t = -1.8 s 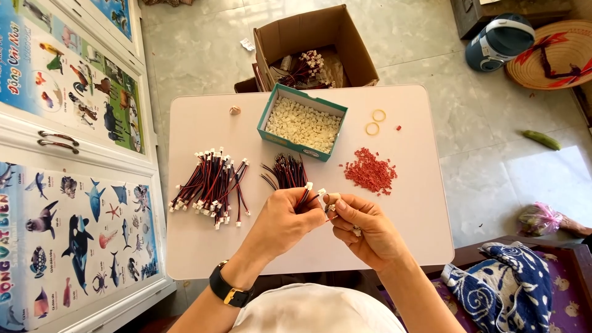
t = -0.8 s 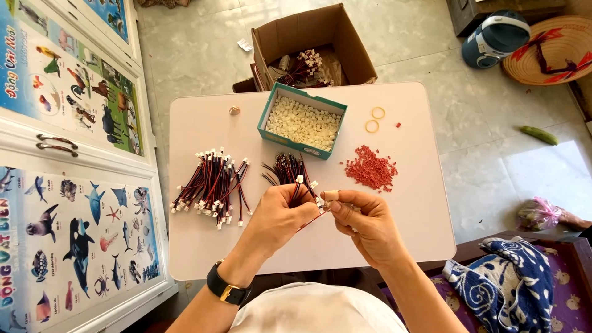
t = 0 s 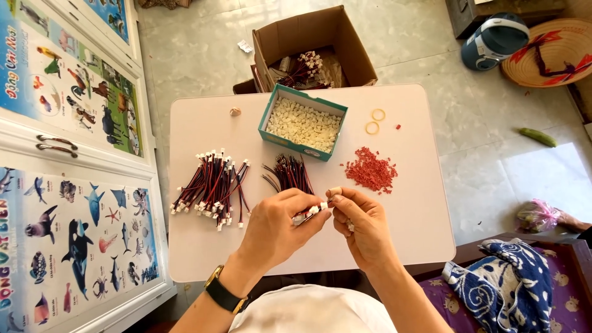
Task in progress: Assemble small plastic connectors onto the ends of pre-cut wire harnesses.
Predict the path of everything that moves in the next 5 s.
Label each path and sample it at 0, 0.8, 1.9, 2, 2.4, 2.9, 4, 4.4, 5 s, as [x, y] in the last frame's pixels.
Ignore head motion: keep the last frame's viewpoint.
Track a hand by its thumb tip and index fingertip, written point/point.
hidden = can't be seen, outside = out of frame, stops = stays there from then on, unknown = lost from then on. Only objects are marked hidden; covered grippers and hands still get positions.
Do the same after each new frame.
bunch of red-black wire harnesses with white plugs: [303, 216] [298, 192] [290, 198] [291, 197] [269, 175] [284, 195] [297, 192] [296, 195] [294, 196]
handful of white plastic connectors: [351, 226] hidden hidden hidden hidden [336, 222] [350, 212] [349, 217] [349, 225]
red-black wire harness: hidden hidden [311, 185] [311, 185] [296, 206] [310, 199] [318, 214] [316, 216] [319, 206]
left hand: [322, 214]/[322, 206] [316, 211]/[309, 218] [315, 209]/[313, 205] [314, 211]/[311, 206] [290, 176]/[290, 172] [307, 206]/[308, 212] [319, 211]/[308, 219] [310, 211]/[306, 219] [311, 206]/[308, 209]
right hand: [336, 198]/[330, 193] [327, 202]/[319, 197] [321, 213]/[311, 217] [317, 215]/[308, 217] [303, 237]/[296, 241] [332, 193]/[326, 198] [332, 197]/[325, 190] [329, 205]/[323, 197] [334, 203]/[327, 194]

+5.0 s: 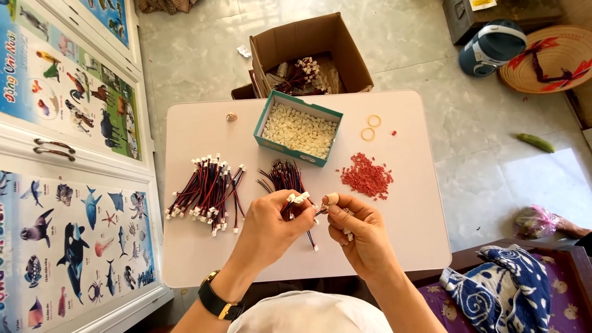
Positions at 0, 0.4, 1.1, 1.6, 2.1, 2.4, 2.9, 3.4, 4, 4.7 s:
bunch of red-black wire harnesses with white plugs: [294, 203] [297, 200] [299, 202] [292, 225] [293, 214] [292, 208] [285, 198] [292, 205] [295, 205] [300, 204]
handful of white plastic connectors: [349, 231] [350, 233] [338, 237] [331, 239] [335, 228] [331, 227] [343, 227] [346, 222] [346, 225] [353, 228]
red-black wire harness: [311, 237] [311, 237] [311, 237] [316, 229] [323, 196] [315, 190] [309, 203] [318, 206] [320, 214] [322, 222]
left hand: [311, 213]/[308, 215] [312, 213]/[306, 220] [313, 207]/[311, 219] [292, 228]/[302, 234] [314, 222]/[314, 223] [309, 217]/[309, 221] [310, 206]/[310, 209] [312, 212]/[311, 219] [317, 220]/[312, 225] [317, 221]/[313, 227]
right hand: [334, 209]/[327, 200] [336, 210]/[329, 200] [337, 201]/[326, 205] [317, 242]/[319, 239] [315, 231]/[318, 233] [311, 227]/[314, 229] [332, 207]/[318, 202] [328, 200]/[324, 204] [337, 205]/[328, 194] [335, 208]/[329, 200]

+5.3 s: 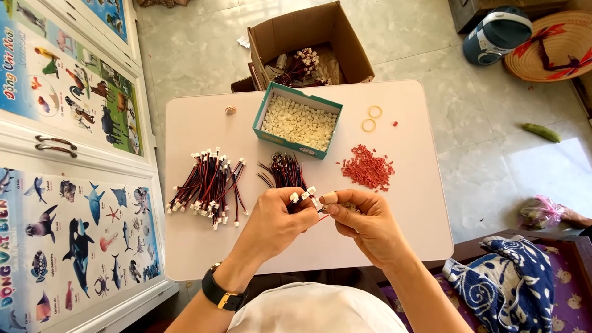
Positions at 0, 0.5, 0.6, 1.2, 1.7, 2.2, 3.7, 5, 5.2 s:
bunch of red-black wire harnesses with white plugs: [300, 199] [297, 200] [300, 210] [294, 198] [290, 195] [292, 199] [271, 194] [292, 202] [289, 198]
handful of white plastic connectors: [351, 209] [351, 227] [349, 227] [351, 228] hidden hidden [333, 219] [344, 224] [350, 228]
red-black wire harness: [320, 216] [321, 209] [322, 205] [319, 211] [314, 208] [283, 239] hidden hidden hidden
red-black wire harness: hidden hidden hidden hidden hidden hidden [281, 230] [293, 240] [291, 239]
left hand: [316, 215]/[310, 224] [321, 211]/[318, 218] [317, 211]/[316, 214] [315, 217]/[307, 222] [310, 214]/[306, 217] [306, 206]/[308, 213] [295, 201]/[301, 203] [315, 220]/[312, 224] [313, 217]/[312, 221]
right hand: [329, 207]/[326, 199] [330, 204]/[325, 198] [331, 203]/[325, 195] [333, 204]/[327, 196] [324, 206]/[319, 200] [326, 196]/[316, 199] [326, 191]/[319, 187] [327, 202]/[313, 197] [328, 208]/[324, 197]

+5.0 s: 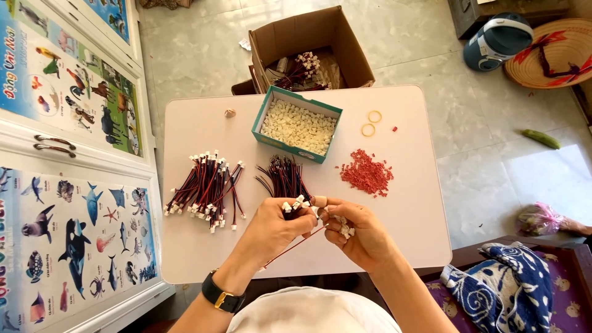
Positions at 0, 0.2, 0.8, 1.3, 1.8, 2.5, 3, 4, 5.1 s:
bunch of red-black wire harnesses with white plugs: [294, 206] [291, 202] [298, 203] [298, 203] [297, 202] [294, 203] [275, 202] [277, 207] [280, 214]
handful of white plastic connectors: [345, 228] [351, 232] hidden hidden [351, 232] hidden hidden [327, 222] hidden
red-black wire harness: hidden hidden hidden hidden hidden hidden hidden [296, 192] [288, 245]
left hand: [317, 224]/[314, 228] [316, 222]/[314, 225] [319, 222]/[311, 229] [318, 219]/[314, 231] [313, 222]/[307, 226] [319, 220]/[313, 224] [296, 198]/[305, 209] [299, 216]/[299, 219] [304, 217]/[306, 220]
right hand: [329, 206]/[315, 201] [330, 212]/[325, 201] [330, 214]/[324, 202] [323, 214]/[319, 206] [333, 207]/[327, 197] [324, 210]/[318, 205] [315, 221]/[320, 223] [306, 225]/[312, 226] [322, 201]/[317, 203]

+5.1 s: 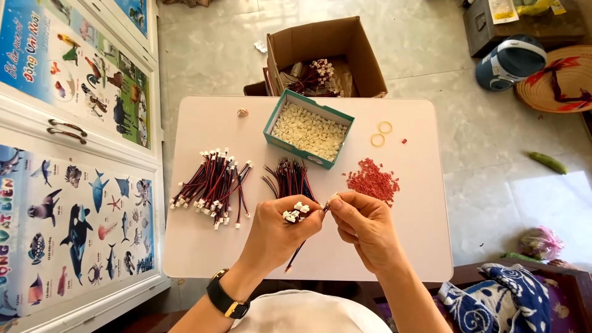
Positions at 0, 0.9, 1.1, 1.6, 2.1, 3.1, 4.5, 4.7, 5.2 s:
bunch of red-black wire harnesses with white plugs: [295, 213] [295, 208] [300, 215] [300, 213] [304, 213] [306, 214] [298, 214] [306, 220] [292, 212]
handful of white plastic connectors: hidden [349, 228] [350, 232] [357, 241] [358, 244] hidden hidden hidden hidden
red-black wire harness: [301, 245] [292, 245] [294, 251] [295, 248] [281, 258] [296, 246] [302, 239] [305, 244] [305, 234]
left hand: [319, 218]/[321, 221] [317, 224]/[320, 227] [320, 233]/[320, 236] [321, 232]/[321, 235] [326, 231]/[322, 235] [326, 230]/[321, 240] [321, 225]/[327, 226] [325, 226]/[336, 233] [320, 214]/[323, 216]
right hand: [337, 204]/[332, 205] [348, 213]/[326, 196] [347, 202]/[335, 202] [342, 217]/[330, 209] [340, 219]/[332, 208] [335, 220]/[329, 215] [347, 221]/[345, 214] stops

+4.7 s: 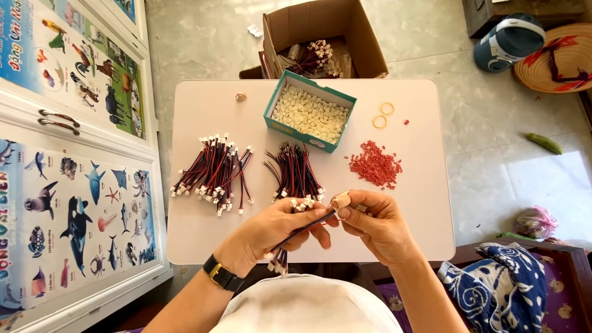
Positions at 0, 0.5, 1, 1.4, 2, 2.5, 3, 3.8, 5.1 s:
bunch of red-black wire harnesses with white plugs: [301, 206] [287, 198] [297, 193] [304, 202] [285, 195] [271, 185] [292, 193] [272, 163] [296, 194]
red-black wire harness: [301, 230] [300, 220] [306, 225] [309, 231] [290, 221] hidden hidden hidden hidden
red-black wire harness: hidden hidden hidden hidden hidden [308, 178] [312, 182] [305, 198] [315, 219]
left hand: [321, 211]/[332, 218] [315, 199]/[318, 202] [324, 205]/[322, 209] [324, 206]/[323, 216] [311, 203]/[309, 200] [289, 184]/[295, 187] [307, 203]/[306, 203] [297, 164]/[298, 163] [319, 214]/[311, 219]
right hand: [341, 210]/[338, 202] [344, 207]/[340, 200] [343, 200]/[340, 192] [339, 197]/[332, 194] [325, 186]/[318, 194] [310, 192]/[320, 196] [317, 196]/[320, 200] [311, 225]/[300, 229] [336, 198]/[330, 188]

